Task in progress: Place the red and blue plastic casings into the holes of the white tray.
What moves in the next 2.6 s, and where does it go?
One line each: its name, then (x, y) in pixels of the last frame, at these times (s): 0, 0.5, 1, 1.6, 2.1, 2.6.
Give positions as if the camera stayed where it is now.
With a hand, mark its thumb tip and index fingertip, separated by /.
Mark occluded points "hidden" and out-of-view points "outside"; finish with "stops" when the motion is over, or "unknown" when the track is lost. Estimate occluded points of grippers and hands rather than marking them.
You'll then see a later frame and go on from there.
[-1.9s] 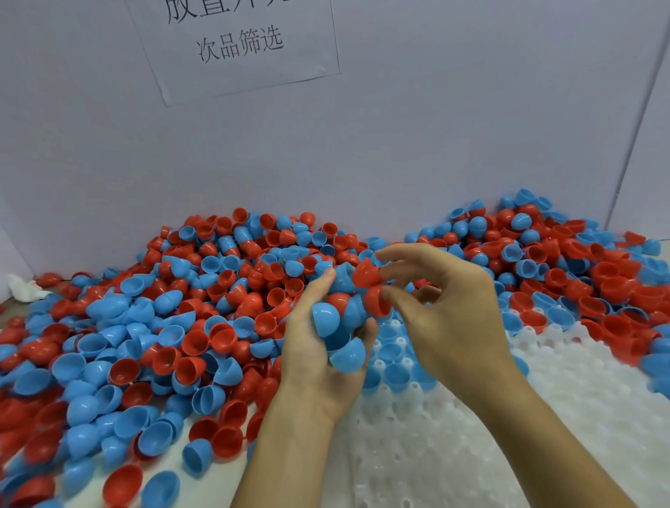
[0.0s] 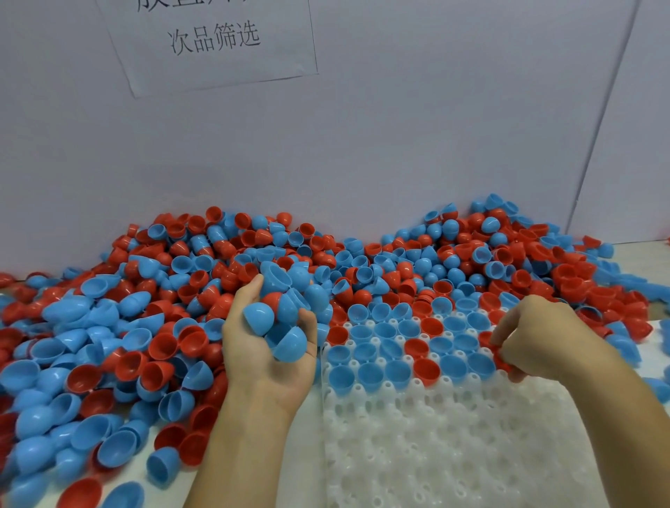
handful of mostly blue casings: hidden (251, 308) (252, 309) (285, 318) (302, 317) (307, 316)
blue plastic casing: hidden hidden (313, 302) (324, 313) (396, 299) (528, 354)
right hand: (508, 360)/(492, 355) (328, 326)/(331, 286) (305, 310)/(297, 264) (355, 312)/(312, 266) (397, 291)/(384, 241) (530, 351)/(499, 318)

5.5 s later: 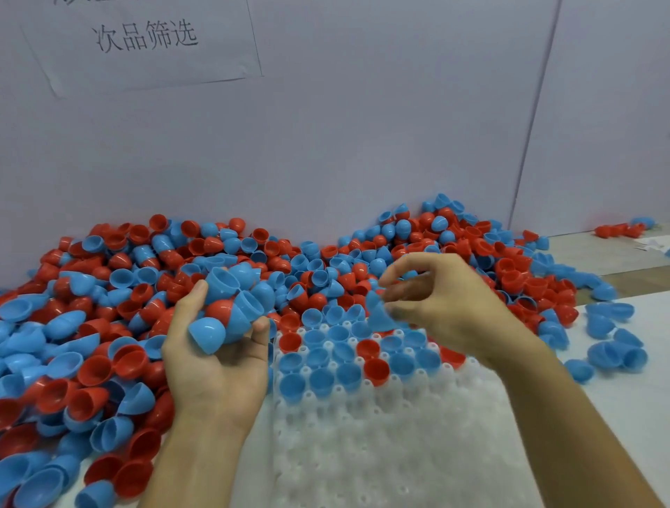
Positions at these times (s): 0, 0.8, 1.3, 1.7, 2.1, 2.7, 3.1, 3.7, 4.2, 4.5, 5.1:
handful of mostly blue casings: (229, 307) (232, 310) (235, 309) (235, 310) (258, 314) (279, 324) (251, 314) (223, 315) (226, 318) (228, 318) (236, 318)
blue plastic casing: (382, 317) (457, 336) (496, 346) stops
blue plastic casing: hidden hidden hidden hidden hidden hidden (317, 307) (287, 354) (264, 348) (259, 335) (237, 334)
blue plastic casing: hidden hidden hidden hidden hidden hidden (310, 284) (277, 328) (263, 324) (255, 329) (237, 339)
left hand: (208, 276)/(226, 287) (208, 282)/(225, 287) (217, 282)/(232, 286) (222, 280)/(241, 282) (258, 283)/(274, 285) (290, 289)/(307, 293) (246, 290)/(252, 295) (217, 289)/(218, 298) (221, 294)/(225, 308) (229, 298)/(224, 314) (234, 295)/(264, 308)
right hand: (380, 313)/(379, 291) (491, 322)/(466, 318) (343, 324)/(350, 312) (335, 333)/(333, 304) (271, 317)/(270, 321) (304, 323)/(281, 306) (317, 299)/(308, 296) (300, 339)/(277, 333) (265, 337)/(261, 327) (264, 326)/(267, 337) (245, 323)/(254, 315)

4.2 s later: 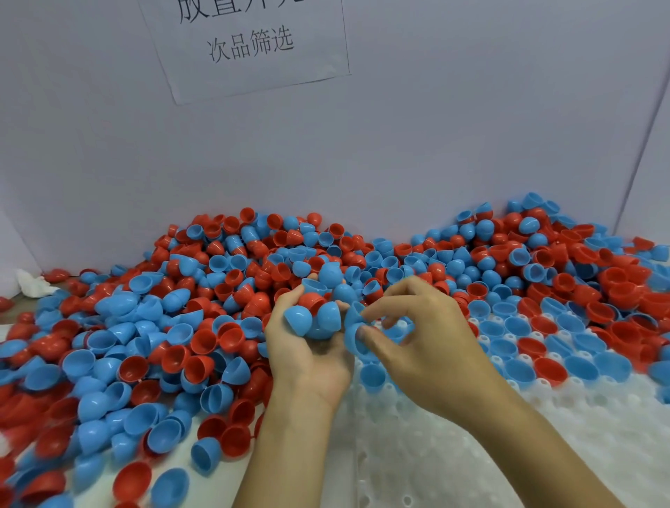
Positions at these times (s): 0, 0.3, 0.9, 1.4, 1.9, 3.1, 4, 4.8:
handful of mostly blue casings: (318, 306) (321, 307) (328, 307) (318, 307) (305, 307) (346, 306) stops
blue plastic casing: (357, 338) (355, 325) (341, 321) (351, 322) (362, 323) (380, 439) stops
blue plastic casing: (355, 315) (348, 319) (333, 327) (319, 334) (363, 297) (377, 406) stops
left hand: (313, 283)/(319, 296) (323, 287)/(318, 302) (326, 285)/(355, 300) (317, 287)/(330, 300) (300, 284)/(303, 281) (345, 277)/(357, 279) (353, 284)/(370, 287) (352, 288)/(361, 292)
right hand: (356, 328)/(352, 318) (356, 317)/(360, 328) (342, 312)/(355, 305) (346, 338)/(307, 328) (372, 325)/(361, 303) (374, 328)/(367, 338) (382, 301)/(403, 289) (383, 316)/(373, 312)

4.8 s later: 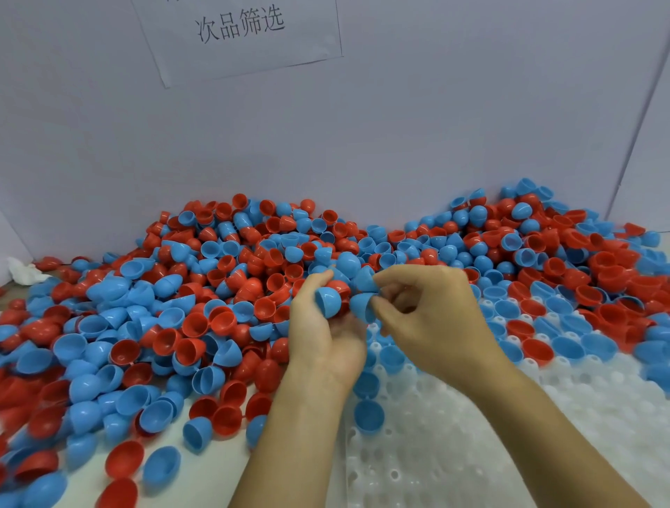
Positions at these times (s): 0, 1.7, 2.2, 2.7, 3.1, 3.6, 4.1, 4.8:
handful of mostly blue casings: (338, 288) hidden (336, 289) (342, 290) (345, 290) (357, 286) (365, 322) (374, 311)
blue plastic casing: (363, 307) (403, 414) stops
blue plastic casing: (364, 281) (396, 383) stops
blue plastic casing: hidden (364, 305) (361, 332) (403, 321) (438, 408) stops
blue plastic casing: hidden hidden (355, 301) (397, 293) (424, 382) stops
blue plastic casing: hidden hidden hidden hidden hidden hidden (405, 266) (413, 284)
blue plastic casing: hidden hidden hidden hidden hidden hidden (420, 254) (403, 267)
right hand: (373, 298)/(362, 293) (389, 278)/(390, 273) (360, 309)/(354, 319) (388, 311)/(389, 295) (423, 397)/(429, 387) (400, 291)/(394, 294) (409, 262)/(418, 256) (424, 274)/(422, 299)

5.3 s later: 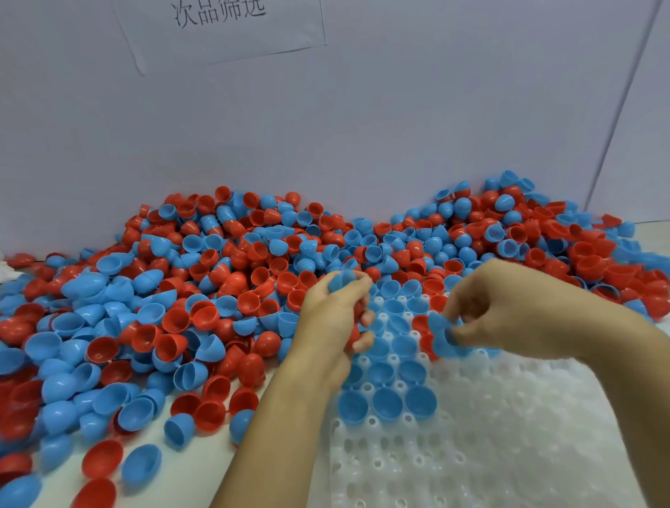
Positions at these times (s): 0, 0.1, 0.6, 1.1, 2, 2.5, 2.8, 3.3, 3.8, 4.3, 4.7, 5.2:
handful of mostly blue casings: (351, 307) (349, 309) (354, 305) (373, 312) hidden hidden hidden hidden hidden hidden hidden hidden
blue plastic casing: (448, 344) (456, 375) (460, 407) stops
blue plastic casing: (439, 323) (445, 348) (443, 369) (447, 376) stops
red plastic casing: hidden hidden hidden hidden (369, 299) (393, 292) (409, 315) (494, 347) (487, 401) (490, 412) stops
red plastic casing: hidden hidden hidden hidden (384, 277) (386, 265) (395, 282) (479, 317) (465, 368) (472, 380) stops
left hand: (371, 281)/(367, 283) (367, 272)/(359, 283) (351, 274)/(377, 276) (381, 252)/(402, 284) (378, 257)/(388, 271) (387, 268)/(390, 278) (413, 288)/(409, 301) (407, 287)/(408, 303) (390, 286)/(399, 297) (380, 291)/(393, 284) (461, 289)/(445, 261) (467, 296)/(460, 271)
right hand: (439, 333)/(447, 336) (447, 364)/(452, 361) (437, 355)/(444, 364) (384, 289)/(384, 273) (383, 271)/(383, 267) (399, 277)/(398, 273) (407, 298)/(400, 294) (472, 339)/(479, 337) (480, 386)/(475, 375) (470, 380)/(483, 389) (478, 322)/(478, 339) (479, 308)/(478, 324)

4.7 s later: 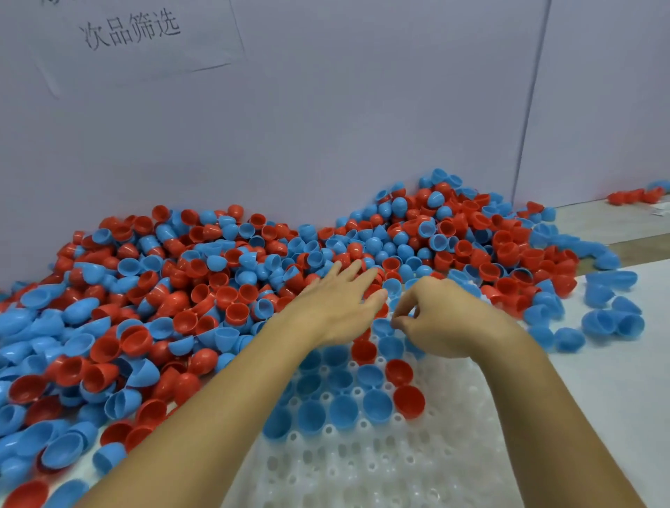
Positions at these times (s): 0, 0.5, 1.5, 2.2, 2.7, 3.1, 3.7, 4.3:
handful of red and blue casings: hidden hidden hidden hidden (227, 259) (224, 255) (190, 247) (246, 309)
left hand: (385, 288)/(375, 262) (394, 293)/(391, 269) (347, 314)/(339, 276) (257, 258)/(224, 233) (246, 284)/(233, 248) (236, 281)/(222, 240) (202, 210)/(215, 225) (222, 269)/(258, 270)
right hand: (401, 318)/(403, 333) (402, 304)/(403, 319) (350, 304)/(346, 296) (357, 287)/(349, 276) (353, 285)/(346, 261) (356, 282)/(348, 258) (354, 280)/(345, 261) (276, 295)/(274, 277)

